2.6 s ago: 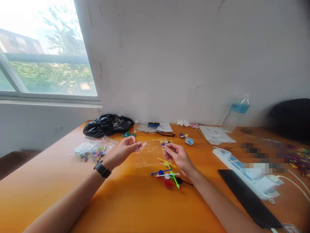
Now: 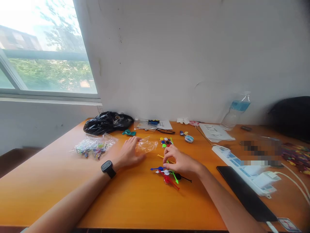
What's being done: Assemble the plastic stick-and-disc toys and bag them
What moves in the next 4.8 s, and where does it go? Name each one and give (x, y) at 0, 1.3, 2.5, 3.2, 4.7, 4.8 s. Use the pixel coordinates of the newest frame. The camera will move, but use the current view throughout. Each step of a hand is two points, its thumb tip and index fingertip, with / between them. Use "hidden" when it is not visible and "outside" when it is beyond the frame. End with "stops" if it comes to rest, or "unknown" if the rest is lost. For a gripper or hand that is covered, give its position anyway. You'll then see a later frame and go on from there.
small clear plastic bag: (147, 146) (151, 150) (147, 147) (150, 149) (150, 155) (151, 155)
blue stick-and-disc toy: (160, 170) (156, 155) (141, 155) (143, 153) (142, 160) (142, 160)
yellow stick-and-disc toy: (166, 160) hidden hidden (169, 140) (154, 154) (154, 154)
left hand: (145, 154)/(143, 142) (152, 157)/(150, 144) (149, 153)/(147, 141) (149, 156)/(148, 144) (153, 160)/(153, 146) (153, 160)/(153, 146)
right hand: (164, 165)/(165, 166) (163, 150)/(158, 152) (165, 146)/(165, 149) (173, 138)/(177, 134) (161, 151)/(156, 150) (161, 151)/(157, 150)

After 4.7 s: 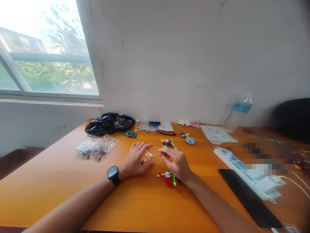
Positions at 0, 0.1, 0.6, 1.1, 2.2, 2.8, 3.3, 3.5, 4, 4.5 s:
small clear plastic bag: (152, 157) (152, 157) (151, 156) (151, 155) (148, 146) (151, 152) (153, 155) stops
blue stick-and-disc toy: (143, 162) (144, 162) (143, 162) (143, 162) (141, 155) (142, 159) (142, 161) stops
yellow stick-and-disc toy: (155, 156) (155, 157) (149, 160) (147, 158) (144, 152) (144, 156) (146, 159) stops
red stick-and-disc toy: (169, 183) (169, 183) (169, 183) (169, 183) (169, 183) (167, 175) (171, 150) (170, 146) (166, 152) (169, 151)
left hand: (154, 162)/(154, 148) (154, 162)/(154, 148) (154, 161)/(154, 148) (153, 163)/(153, 147) (149, 157)/(148, 141) (146, 160)/(149, 146) (145, 164)/(151, 148) (149, 166)/(152, 147) stops
right hand: (162, 154)/(158, 152) (162, 153)/(159, 152) (159, 159)/(156, 158) (160, 155)/(163, 159) (162, 165)/(166, 162) (159, 167)/(164, 170) (167, 144)/(169, 150) (167, 147)/(169, 149) (164, 151)/(166, 153) (167, 149)/(168, 152)

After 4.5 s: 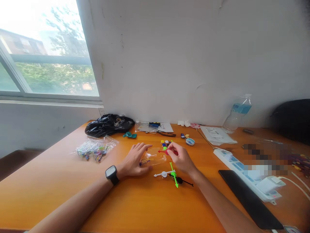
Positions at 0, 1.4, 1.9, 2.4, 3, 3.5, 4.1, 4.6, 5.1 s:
small clear plastic bag: (154, 158) (153, 158) (152, 159) (152, 157) (151, 157) (154, 157) (150, 153) (147, 153) (146, 153)
red stick-and-disc toy: (168, 151) (154, 159) (151, 162) (150, 159) (147, 161) (149, 155) (142, 159) (140, 157) (140, 157)
white stick-and-disc toy: (164, 174) (164, 174) (164, 174) (164, 174) (164, 174) (164, 174) (164, 174) (164, 174) (160, 169)
left hand: (150, 166)/(154, 148) (153, 165)/(155, 147) (152, 166)/(156, 148) (152, 162)/(153, 145) (154, 163)/(154, 146) (154, 166)/(157, 148) (156, 166)/(152, 142) (148, 160)/(149, 143) (148, 159)/(148, 144)
right hand: (166, 150)/(167, 153) (161, 155)/(158, 157) (158, 158)/(157, 160) (160, 154)/(161, 156) (157, 157)/(158, 161) (160, 155)/(159, 157) (158, 154)/(155, 155) (163, 154)/(162, 151) (159, 171)/(161, 171)

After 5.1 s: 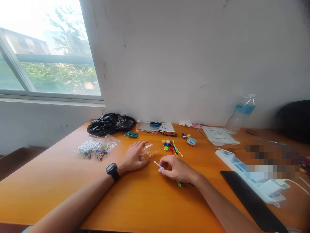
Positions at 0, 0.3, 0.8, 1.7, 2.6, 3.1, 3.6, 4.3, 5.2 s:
small clear plastic bag: (148, 152) (148, 152) (151, 153) (153, 155) (153, 157) (150, 159) (151, 155) (152, 150) (152, 155)
white stick-and-disc toy: (162, 168) (161, 162) (168, 146) (161, 151) (156, 155) (149, 160) (147, 158) (153, 152) (152, 156)
green stick-and-disc toy: (179, 184) (179, 184) (179, 184) (179, 184) (179, 184) (179, 184) (179, 184) (179, 184) (170, 168)
left hand: (149, 159)/(150, 143) (149, 158)/(150, 144) (148, 161)/(153, 145) (150, 161)/(156, 144) (151, 162)/(157, 144) (152, 161)/(157, 145) (155, 162)/(154, 145) (156, 160)/(153, 159) (155, 161)/(155, 153)
right hand: (160, 171)/(162, 171) (159, 162)/(159, 164) (169, 146)/(168, 147) (165, 150)/(162, 151) (165, 150)/(164, 151) (158, 159)/(155, 160) (160, 158)/(157, 159) (165, 151)/(166, 152) (162, 161)/(162, 159)

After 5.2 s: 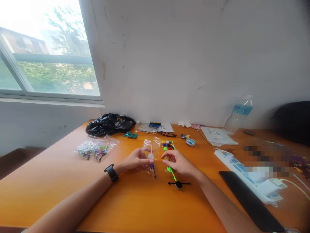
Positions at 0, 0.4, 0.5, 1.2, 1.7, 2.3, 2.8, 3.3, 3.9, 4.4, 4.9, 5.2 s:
green stick-and-disc toy: (170, 169) (171, 148) (170, 138) (149, 142) (145, 155) (143, 154) (146, 155) (144, 156) (146, 157) (148, 156) stops
black stick-and-disc toy: (179, 184) (179, 184) (179, 184) (179, 184) (179, 184) (178, 182) (170, 173) (165, 160) (165, 163) (167, 164) stops
right hand: (161, 161)/(162, 160) (168, 139)/(166, 138) (166, 129)/(165, 128) (150, 133)/(151, 133) (147, 144)/(150, 147) (176, 187)/(175, 176) (165, 175)/(168, 176) (166, 162)/(162, 160) stops

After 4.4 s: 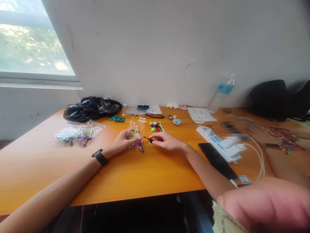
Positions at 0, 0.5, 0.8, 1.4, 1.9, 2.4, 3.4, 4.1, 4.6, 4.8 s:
black stick-and-disc toy: (151, 140) (151, 139) (152, 140) (154, 135) (157, 125) (148, 113) (132, 122) (129, 128) (128, 134) (128, 133)
right hand: (151, 143)/(148, 141) (152, 141)/(148, 140) (152, 142)/(149, 140) (154, 137)/(151, 133) (160, 122)/(161, 124) (152, 109)/(151, 110) (138, 114)/(134, 116) (132, 119)/(132, 118) (134, 111)/(136, 117) (139, 110)/(139, 112)

